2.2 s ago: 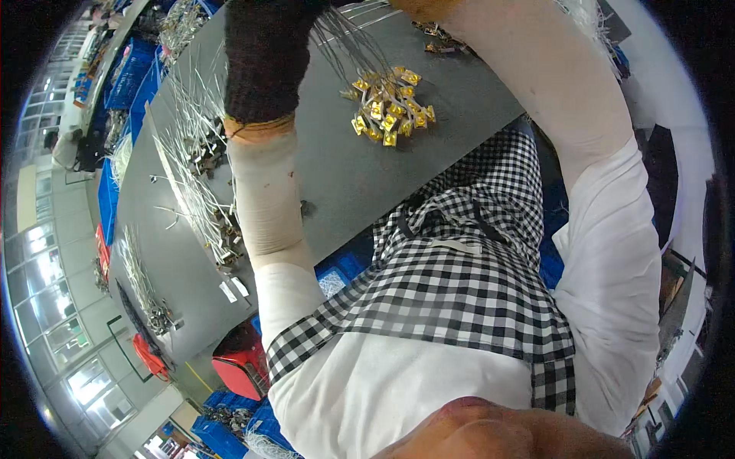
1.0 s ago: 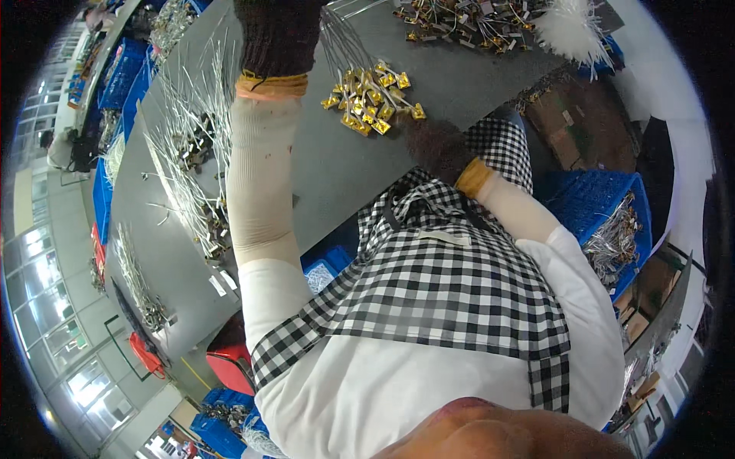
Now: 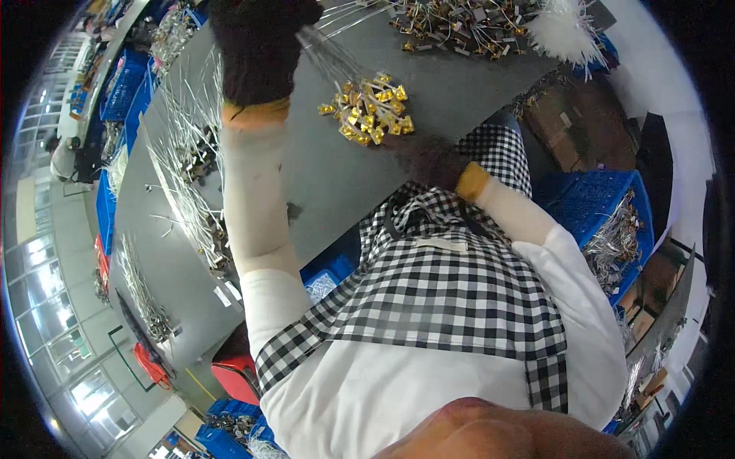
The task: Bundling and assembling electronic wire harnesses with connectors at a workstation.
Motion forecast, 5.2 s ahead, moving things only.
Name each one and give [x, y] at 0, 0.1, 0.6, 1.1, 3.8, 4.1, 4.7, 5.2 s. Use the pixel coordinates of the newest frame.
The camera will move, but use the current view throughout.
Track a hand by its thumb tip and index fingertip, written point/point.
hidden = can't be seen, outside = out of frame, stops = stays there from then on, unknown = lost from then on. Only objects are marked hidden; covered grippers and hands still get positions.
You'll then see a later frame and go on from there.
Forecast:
wire bundle with yellow connectors: [324, 55] [308, 66] [327, 52] [319, 39] [351, 55] [363, 46] [369, 36] [357, 41]
left hand: outside outside outside outside outside outside outside [360, 2]/[350, 24]
right hand: [403, 153]/[389, 135] [403, 126]/[393, 107] [371, 89]/[372, 72] [340, 93]/[317, 44] [538, 62]/[546, 57] [530, 86]/[536, 82] [365, 25]/[358, 14] [479, 48]/[473, 43]

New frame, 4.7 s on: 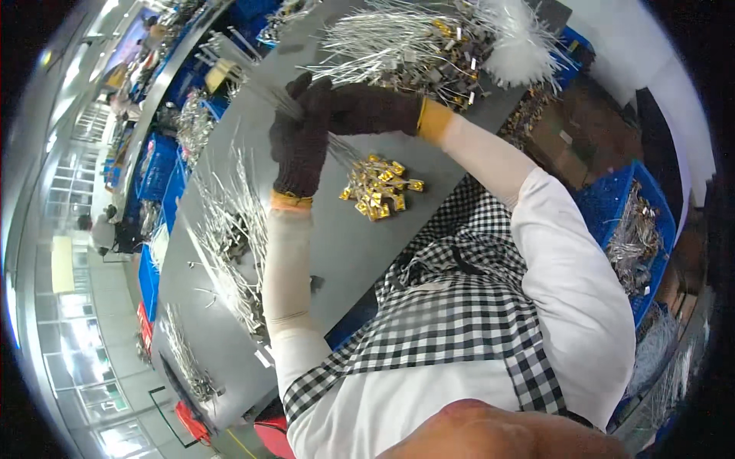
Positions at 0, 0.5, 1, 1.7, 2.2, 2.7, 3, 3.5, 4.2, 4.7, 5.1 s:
wire bundle with yellow connectors: [330, 140] [325, 144] [320, 149] [317, 147] [315, 155] [302, 145] [304, 149] [308, 151] [302, 151] [312, 155] [302, 153]
white plastic tie strip: hidden [372, 120] hidden hidden hidden [320, 131] [319, 140] [318, 155] [316, 180] [283, 171] [298, 172]
left hand: [313, 99]/[313, 87] [317, 115]/[319, 130] [310, 129]/[318, 131] [314, 120]/[319, 137] [311, 128]/[319, 128] [311, 166]/[309, 154] [320, 190]/[320, 178] [326, 180]/[323, 165] [323, 177]/[321, 165] [313, 177]/[316, 170] [333, 196]/[336, 183]
right hand: [328, 130]/[321, 122] [408, 122]/[406, 118] [334, 217]/[322, 207] [345, 182]/[329, 175] [334, 138]/[308, 120] [336, 118]/[329, 124] [296, 110]/[287, 125] [323, 103]/[325, 110] [331, 160]/[314, 156] [342, 166]/[334, 156] [338, 174]/[304, 166]

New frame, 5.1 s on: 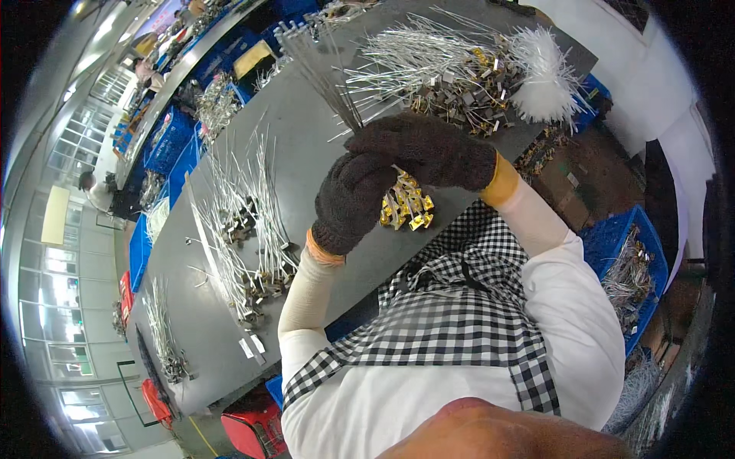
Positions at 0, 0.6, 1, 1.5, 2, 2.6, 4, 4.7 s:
wire bundle with yellow connectors: [361, 133] [373, 137] [369, 145] [371, 147] [375, 136] [367, 131] [381, 124] [383, 128]
white plastic tie strip: [347, 152] [374, 160] [372, 184] [374, 173] [378, 144] [374, 144] [367, 157] [371, 147]
left hand: [378, 183]/[387, 170] [376, 184]/[387, 175] [371, 182]/[379, 174] [368, 183]/[376, 178] [356, 197]/[360, 189] [372, 159]/[372, 147] [365, 157]/[358, 137] [359, 155]/[336, 141]
right hand: [390, 162]/[361, 146] [407, 152]/[372, 146] [409, 146]/[390, 143] [404, 159]/[390, 151] [394, 94]/[381, 103] [404, 121]/[398, 125] [386, 153]/[376, 148] [390, 151]/[381, 140]

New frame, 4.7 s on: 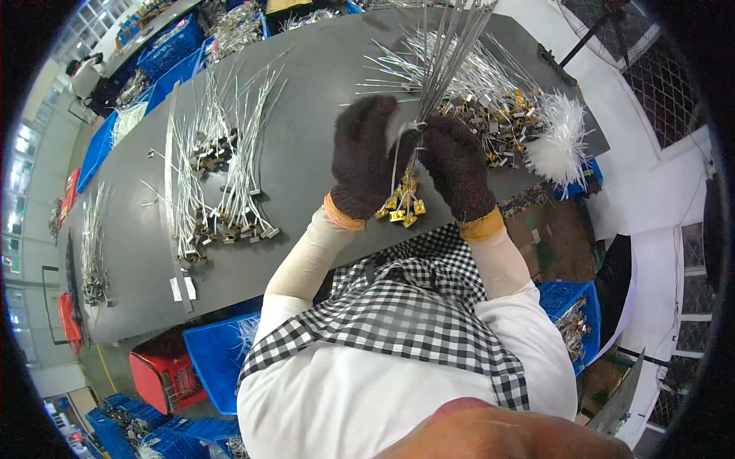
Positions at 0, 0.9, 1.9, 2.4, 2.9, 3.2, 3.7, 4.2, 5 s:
wire bundle with yellow connectors: [421, 117] [417, 123] [457, 127] [607, 231] [589, 225] [586, 200] [570, 185] hidden hidden
white plastic tie strip: [409, 129] [412, 131] [503, 161] [616, 235] hidden hidden hidden hidden hidden
white wire bunch with dark connectors: [243, 178] [243, 178] [243, 178] [243, 178] [243, 178] [243, 178] [243, 178] [243, 178] [262, 162]
left hand: [401, 131]/[390, 106] [393, 145]/[397, 135] [471, 173]/[483, 163] [539, 225]/[544, 202] [504, 207]/[515, 194] [505, 209]/[513, 193] [503, 209]/[512, 196] [494, 208]/[502, 194] [269, 156]/[264, 155]
right hand: [427, 141]/[421, 127] [438, 130]/[435, 116] [524, 85]/[504, 69] [639, 204]/[635, 206] [563, 235]/[564, 234] [570, 223]/[576, 223] [501, 250]/[500, 250] [486, 279]/[490, 271] [488, 233]/[489, 221]

